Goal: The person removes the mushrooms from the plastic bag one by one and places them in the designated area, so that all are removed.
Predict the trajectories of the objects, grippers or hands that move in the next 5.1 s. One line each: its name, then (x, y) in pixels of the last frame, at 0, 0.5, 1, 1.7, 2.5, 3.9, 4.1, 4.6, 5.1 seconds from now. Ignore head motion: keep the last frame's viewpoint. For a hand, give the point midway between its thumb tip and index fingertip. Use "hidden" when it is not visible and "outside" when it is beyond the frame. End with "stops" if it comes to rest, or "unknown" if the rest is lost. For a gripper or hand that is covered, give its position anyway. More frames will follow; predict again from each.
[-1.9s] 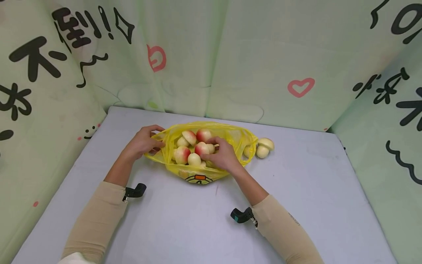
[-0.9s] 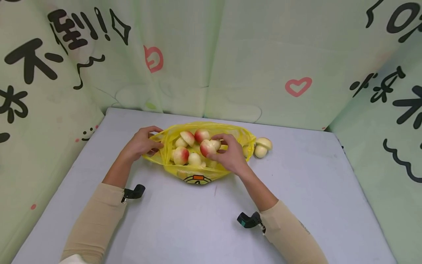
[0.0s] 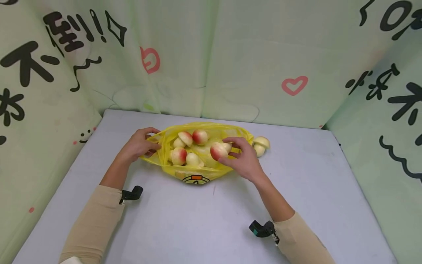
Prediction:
red-capped toy mushroom: (220, 150) (234, 151) (255, 150) (262, 152) (266, 157) stops
right hand: (226, 149) (240, 150) (260, 148) (268, 149) (271, 155) (275, 153) (275, 152) (277, 144) (268, 142)

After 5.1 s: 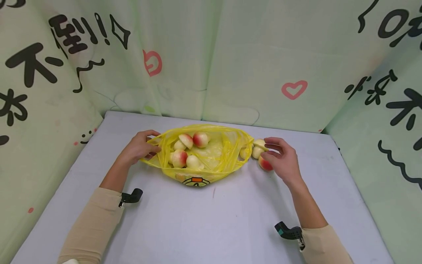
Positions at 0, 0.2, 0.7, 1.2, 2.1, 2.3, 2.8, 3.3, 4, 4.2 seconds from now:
right hand: (268, 145) (262, 145) (248, 146) (236, 148) (216, 153) (213, 154) (207, 158) (204, 161) (199, 164) (199, 164)

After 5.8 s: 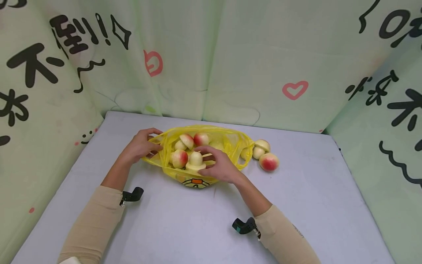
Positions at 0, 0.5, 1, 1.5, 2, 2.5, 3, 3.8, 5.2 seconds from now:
red-capped toy mushroom: (196, 163) (198, 161) (204, 160) (213, 161) (226, 163) (238, 165) (247, 168) stops
right hand: (202, 161) (205, 159) (210, 158) (221, 159) (234, 160) (247, 162) (256, 165) (255, 169) (254, 164)

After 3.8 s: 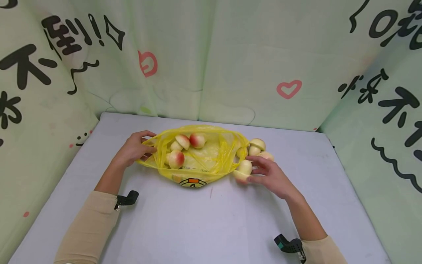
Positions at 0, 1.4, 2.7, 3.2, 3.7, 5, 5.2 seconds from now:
right hand: (251, 168) (250, 163) (249, 155) (252, 151) (248, 145) (213, 138) (212, 137)

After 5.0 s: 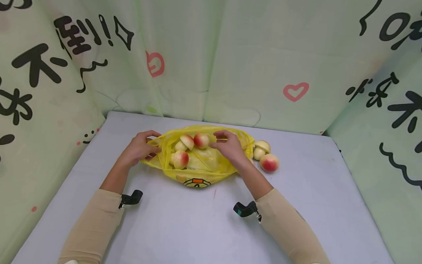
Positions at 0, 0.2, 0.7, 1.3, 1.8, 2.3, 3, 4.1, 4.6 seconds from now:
red-capped toy mushroom: (202, 141) (202, 141) (202, 141) (202, 140) (203, 140) (204, 140) (209, 140) (219, 148) (225, 152)
right hand: (217, 139) (217, 138) (212, 137) (209, 137) (209, 137) (210, 137) (214, 138) (225, 145) (231, 149)

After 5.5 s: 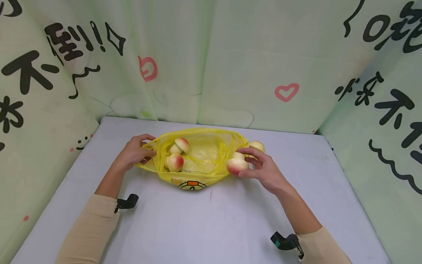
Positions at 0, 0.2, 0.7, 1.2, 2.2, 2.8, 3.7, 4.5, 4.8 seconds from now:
red-capped toy mushroom: (237, 164) (243, 167) (250, 173) (254, 178) stops
right hand: (243, 161) (248, 164) (255, 168) (258, 173) (257, 176) (258, 173) (256, 166) (244, 157) (245, 154)

